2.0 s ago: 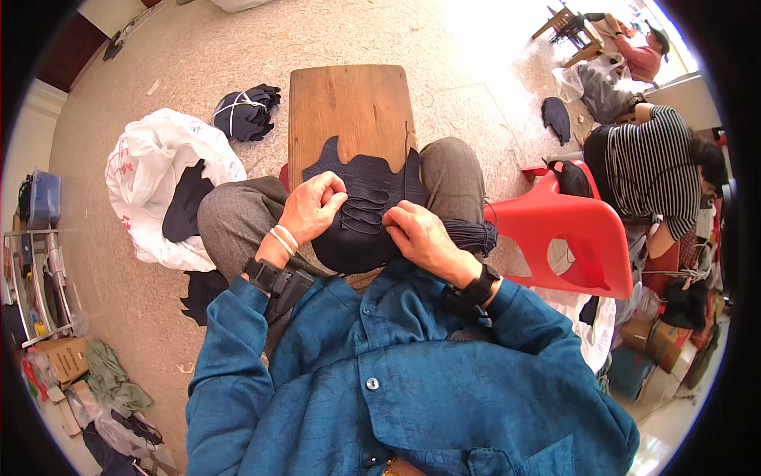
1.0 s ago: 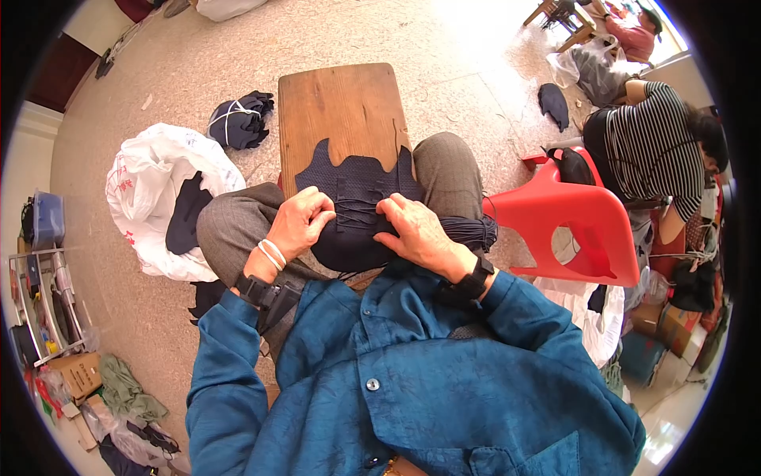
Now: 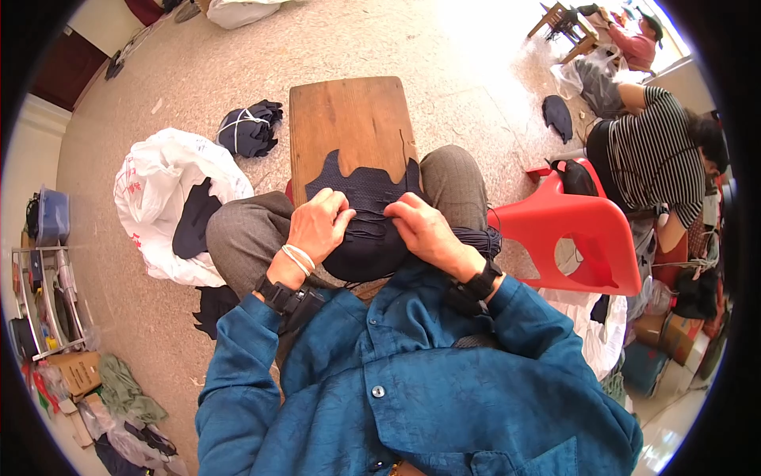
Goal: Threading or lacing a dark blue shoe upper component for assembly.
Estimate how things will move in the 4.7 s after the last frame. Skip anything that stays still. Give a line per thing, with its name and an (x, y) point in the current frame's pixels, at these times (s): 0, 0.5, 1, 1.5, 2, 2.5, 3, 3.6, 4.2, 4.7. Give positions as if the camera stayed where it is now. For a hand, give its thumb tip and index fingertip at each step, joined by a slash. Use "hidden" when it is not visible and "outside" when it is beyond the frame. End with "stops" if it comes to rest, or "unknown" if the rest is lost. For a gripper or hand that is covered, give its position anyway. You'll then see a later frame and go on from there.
dark blue shoelace: (369, 217) (368, 215) (365, 215) (362, 214) (362, 210) (359, 208) (361, 206) (360, 212) (351, 209) (352, 210)
left hand: (353, 211)/(343, 210) (342, 211)/(338, 204) (348, 217)/(338, 215) (337, 218)/(328, 216) (338, 189)/(332, 186) (339, 177)/(343, 177) (320, 166)/(334, 164) (328, 195)/(330, 189) (326, 201)/(326, 201) (333, 203)/(333, 201)
right hand: (395, 220)/(392, 214) (394, 221)/(397, 214) (389, 225)/(388, 205) (385, 233)/(385, 205) (391, 213)/(392, 205) (380, 209)/(391, 206) (381, 196)/(384, 195) (379, 194)/(375, 189) (368, 208)/(358, 194) (367, 212)/(355, 196)

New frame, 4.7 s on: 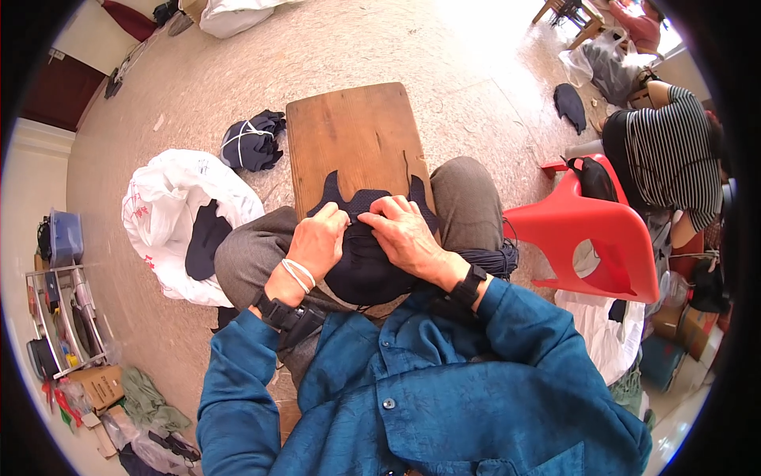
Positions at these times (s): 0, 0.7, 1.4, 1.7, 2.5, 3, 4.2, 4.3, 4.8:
dark blue shoelace: (361, 232) (363, 233) (364, 235) (363, 237) (365, 235) (381, 237) (394, 239) stops
left hand: (342, 225)/(341, 223) (347, 225)/(343, 224) (351, 234)/(345, 221) (351, 231)/(347, 229) (349, 228)/(350, 222) (353, 233)/(349, 223) (389, 231)/(387, 226) (391, 231)/(389, 225) (384, 228)/(387, 222)
right hand: (377, 233)/(364, 217) (377, 230)/(373, 217) (377, 230)/(377, 223) (375, 231)/(376, 226) (378, 225)/(381, 224) (411, 229)/(414, 228) (415, 226)/(411, 223) (415, 226)/(411, 223) (409, 226)/(408, 224)

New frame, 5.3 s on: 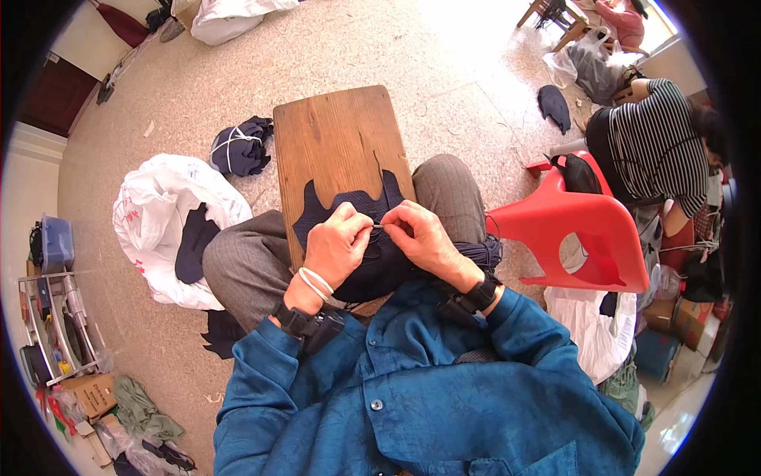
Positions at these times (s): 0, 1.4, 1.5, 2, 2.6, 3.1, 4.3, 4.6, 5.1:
left hand: (368, 228)/(368, 225) (346, 220)/(344, 218) (347, 222)/(343, 221) (352, 225)/(349, 225) (350, 225)/(347, 223) (358, 223)/(355, 221) stops

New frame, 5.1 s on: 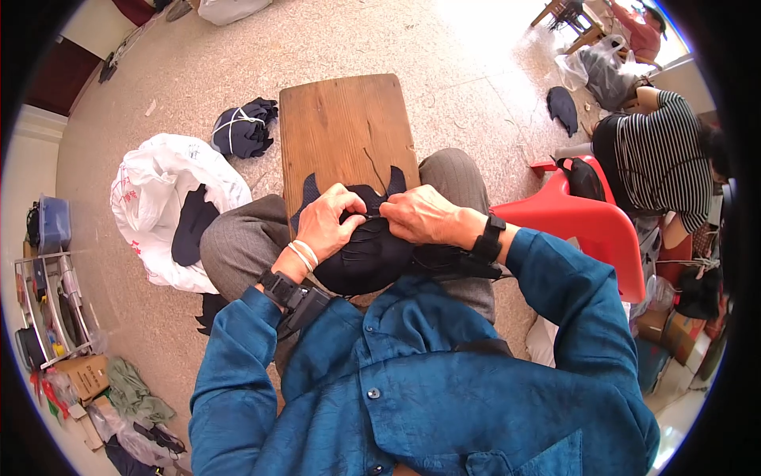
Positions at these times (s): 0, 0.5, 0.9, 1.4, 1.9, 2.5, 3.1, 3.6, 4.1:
dark blue shoe upper: (361, 239) (362, 240) (364, 241) (357, 236) (357, 236) (356, 238) (356, 235) (343, 207) (344, 204)
dark blue shoelace: (370, 226) (369, 226) (371, 229) (357, 228) (361, 224) (355, 225) (356, 224) (341, 191) (343, 193)
left hand: (361, 218)/(358, 211) (362, 218)/(360, 213) (366, 219)/(363, 215) (350, 210)/(343, 208) (350, 211)/(345, 210) (331, 221)/(325, 208) (327, 226)/(315, 216) (324, 193)/(309, 187) (308, 200)/(285, 196)
right hand: (393, 225)/(397, 216) (391, 225)/(395, 216) (393, 227)/(401, 220) (394, 213)/(391, 211) (375, 208)/(380, 205) (377, 212)/(382, 203) (385, 208)/(392, 199) (375, 190)/(379, 175) (384, 175)/(383, 170)

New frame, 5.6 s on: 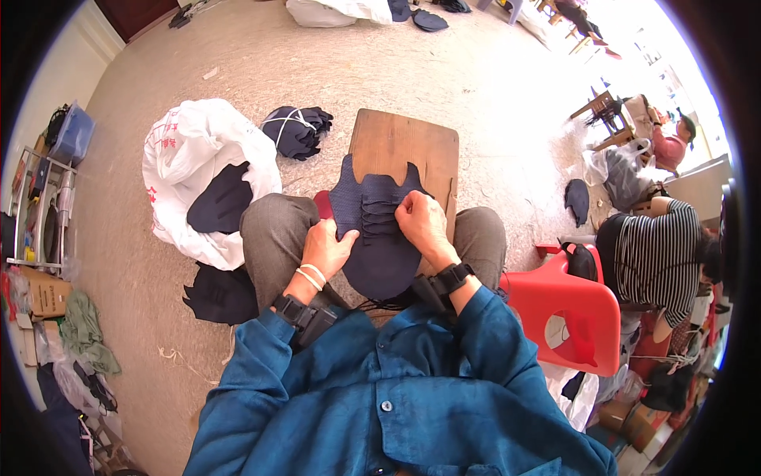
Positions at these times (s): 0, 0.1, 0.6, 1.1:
left hand: (357, 234)/(340, 235) (356, 232)/(339, 232) (381, 181)/(376, 172) (381, 207)/(380, 200)

